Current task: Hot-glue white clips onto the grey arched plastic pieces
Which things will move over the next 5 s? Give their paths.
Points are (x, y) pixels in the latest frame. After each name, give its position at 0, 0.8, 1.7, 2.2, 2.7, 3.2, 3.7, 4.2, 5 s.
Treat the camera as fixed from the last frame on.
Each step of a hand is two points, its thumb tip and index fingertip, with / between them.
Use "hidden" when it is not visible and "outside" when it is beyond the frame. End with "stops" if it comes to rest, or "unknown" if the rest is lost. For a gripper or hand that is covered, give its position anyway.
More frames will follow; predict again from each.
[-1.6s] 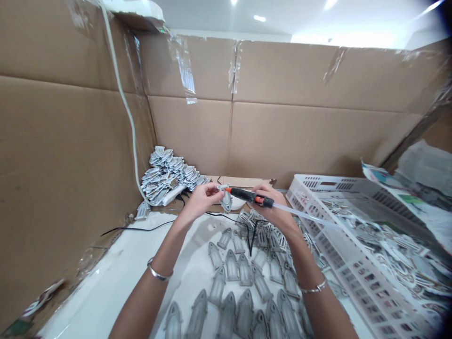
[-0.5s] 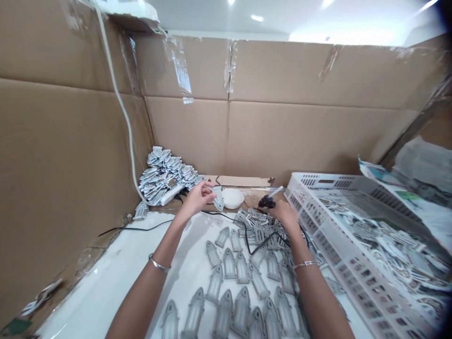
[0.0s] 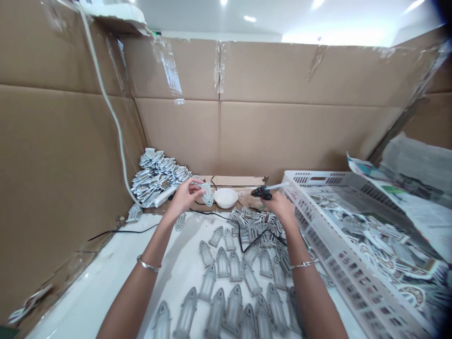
black and orange hot glue gun: (261, 193) (259, 192) (263, 200) (261, 196) (258, 197) (259, 196) (259, 196) (264, 198) (233, 192)
grey arched plastic piece: (208, 194) (178, 163) hidden hidden hidden hidden hidden hidden hidden
grey arched plastic piece: (216, 236) (216, 236) (216, 236) (216, 236) (216, 236) (216, 236) (218, 235) (210, 222) (207, 185)
left hand: (207, 190)/(203, 184) (181, 162)/(180, 158) (187, 219)/(180, 224) (184, 218)/(179, 221) (185, 215)/(185, 219) (188, 223)/(183, 219) (219, 238)/(212, 236) (209, 227)/(206, 226) (213, 191)/(210, 184)
right hand: (263, 199)/(266, 198) (260, 197)/(262, 197) (267, 208)/(270, 206) (265, 203)/(266, 202) (260, 204)/(263, 204) (260, 203)/(263, 203) (260, 203)/(263, 203) (266, 204)/(271, 202) (236, 197)/(233, 197)

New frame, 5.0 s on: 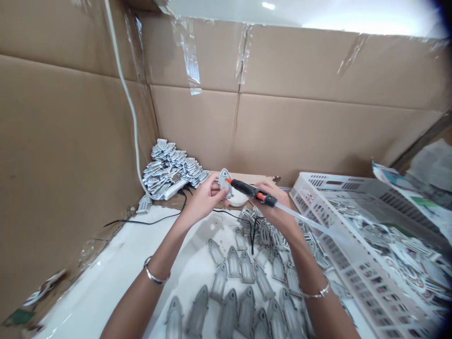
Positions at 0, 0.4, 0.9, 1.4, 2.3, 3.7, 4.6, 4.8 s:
black and orange hot glue gun: (251, 191) (250, 194) (271, 196) (274, 196) (254, 193) (276, 201) (279, 199) (277, 196)
grey arched plastic piece: (225, 183) (226, 183) (225, 185) (230, 190) (227, 196) (190, 209) (190, 214) (190, 214)
left hand: (232, 189)/(228, 182) (234, 190)/(230, 182) (229, 192)/(222, 191) (229, 191)/(221, 194) (229, 190)/(226, 194) (193, 203)/(192, 200) (222, 256)/(214, 242) (222, 257)/(218, 238)
right hand: (255, 197)/(252, 197) (258, 197)/(256, 202) (272, 199)/(276, 201) (276, 202)/(280, 202) (255, 199)/(255, 197) (278, 207)/(282, 207) (283, 206)/(286, 205) (280, 202)/(283, 202)

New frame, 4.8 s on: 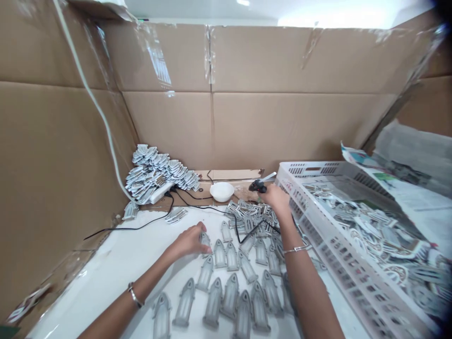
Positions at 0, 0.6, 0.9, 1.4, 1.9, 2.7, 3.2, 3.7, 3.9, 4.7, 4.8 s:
black and orange hot glue gun: (258, 187) (242, 175) (232, 183) (232, 185) (241, 179) (246, 181) (231, 183) (231, 184) (231, 185) (256, 194) (256, 193)
grey arched plastic piece: (205, 240) (206, 182) (200, 177) (202, 177) (202, 180) (203, 187) (201, 186) (203, 186) (203, 185) (197, 187) (191, 188)
left hand: (208, 250)/(205, 234) (216, 189)/(206, 187) (211, 183)/(208, 180) (212, 184)/(211, 179) (211, 185)/(209, 182) (208, 182)/(205, 188) (205, 181)/(206, 184) (207, 182)/(208, 185) (207, 183)/(207, 186) (196, 185)/(196, 183) (191, 186)/(192, 185)
right hand: (260, 193)/(264, 192) (239, 180)/(241, 179) (232, 187)/(232, 188) (238, 187)/(235, 190) (239, 184)/(242, 185) (244, 184)/(249, 185) (231, 188)/(231, 189) (235, 188)/(236, 192) (235, 189)/(237, 193) (258, 199)/(263, 198) (258, 198)/(263, 197)

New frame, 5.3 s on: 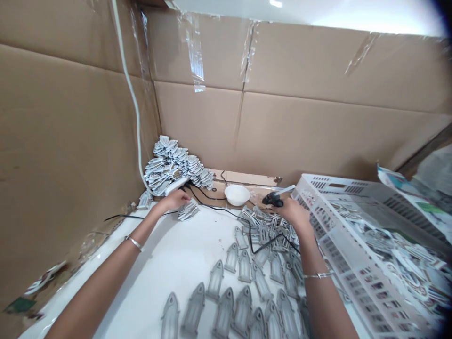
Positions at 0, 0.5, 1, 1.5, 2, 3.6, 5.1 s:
black and orange hot glue gun: (273, 200) (272, 200) (272, 202) (274, 192) (259, 189) (273, 200) (255, 193)
grey arched plastic piece: (215, 280) (215, 280) (217, 282) (225, 244) (232, 184) (234, 196) (231, 195)
left hand: (190, 202)/(189, 204) (187, 201)/(183, 205) (227, 279)/(215, 261) (229, 237)/(222, 237) (237, 190)/(230, 179) (234, 190)/(226, 195) (233, 190)/(232, 192)
right hand: (272, 207)/(278, 205) (271, 206)/(276, 206) (273, 208)/(278, 208) (274, 197)/(276, 198) (257, 193)/(257, 195) (276, 205)/(280, 206) (256, 197)/(260, 202)

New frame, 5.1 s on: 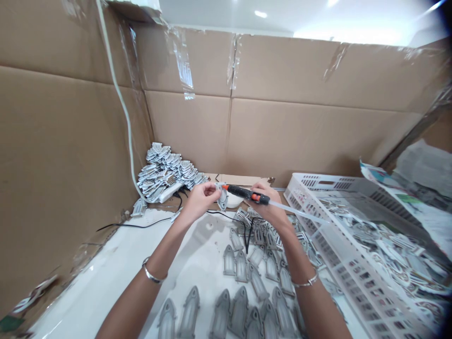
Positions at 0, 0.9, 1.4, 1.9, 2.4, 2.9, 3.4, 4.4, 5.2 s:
black and orange hot glue gun: (246, 194) (266, 202) (265, 200) (268, 201) (260, 188) (263, 182) (259, 182) (267, 183) (254, 190)
grey arched plastic piece: (222, 197) hidden hidden (173, 215) stops
grey arched plastic piece: (230, 261) (230, 261) (230, 261) (233, 260) (231, 212) (231, 193) (237, 196) (225, 183) (220, 177)
right hand: (247, 198)/(251, 203) (270, 207)/(273, 207) (267, 205)/(270, 205) (270, 208)/(274, 207) (257, 191)/(259, 192) (252, 185)/(254, 189) (241, 193)/(247, 195) (252, 187)/(255, 190) (250, 194)/(246, 190)

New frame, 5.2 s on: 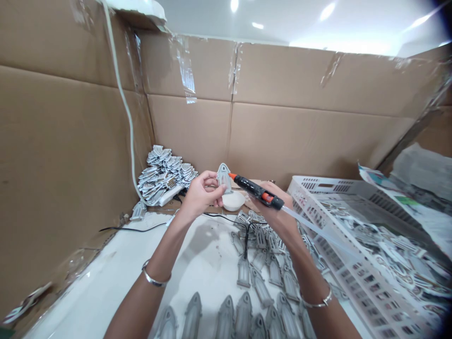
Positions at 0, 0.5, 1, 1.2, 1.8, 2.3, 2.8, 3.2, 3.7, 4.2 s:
black and orange hot glue gun: (257, 191) (258, 191) (257, 191) (256, 191) (254, 191) (253, 192) (246, 195) (244, 195) (292, 176) (272, 179)
grey arched plastic piece: (224, 178) (220, 176) (220, 175) (219, 174) (218, 175) (219, 176) (224, 179) (228, 182) (225, 180) (243, 187)
left hand: (230, 186)/(221, 180) (226, 184)/(217, 178) (228, 181)/(218, 177) (226, 180)/(218, 176) (222, 178)/(215, 177) (223, 179)/(216, 178) (229, 181)/(223, 181) (233, 185)/(226, 184) (231, 182)/(223, 181) (249, 189)/(241, 189)
right hand: (253, 195)/(249, 192) (254, 195)/(251, 194) (254, 196)/(251, 196) (253, 196)/(249, 193) (252, 197)/(251, 198) (251, 197)/(252, 200) (247, 202)/(248, 203) (247, 200)/(247, 201) (273, 179)/(273, 186) (241, 196)/(252, 190)

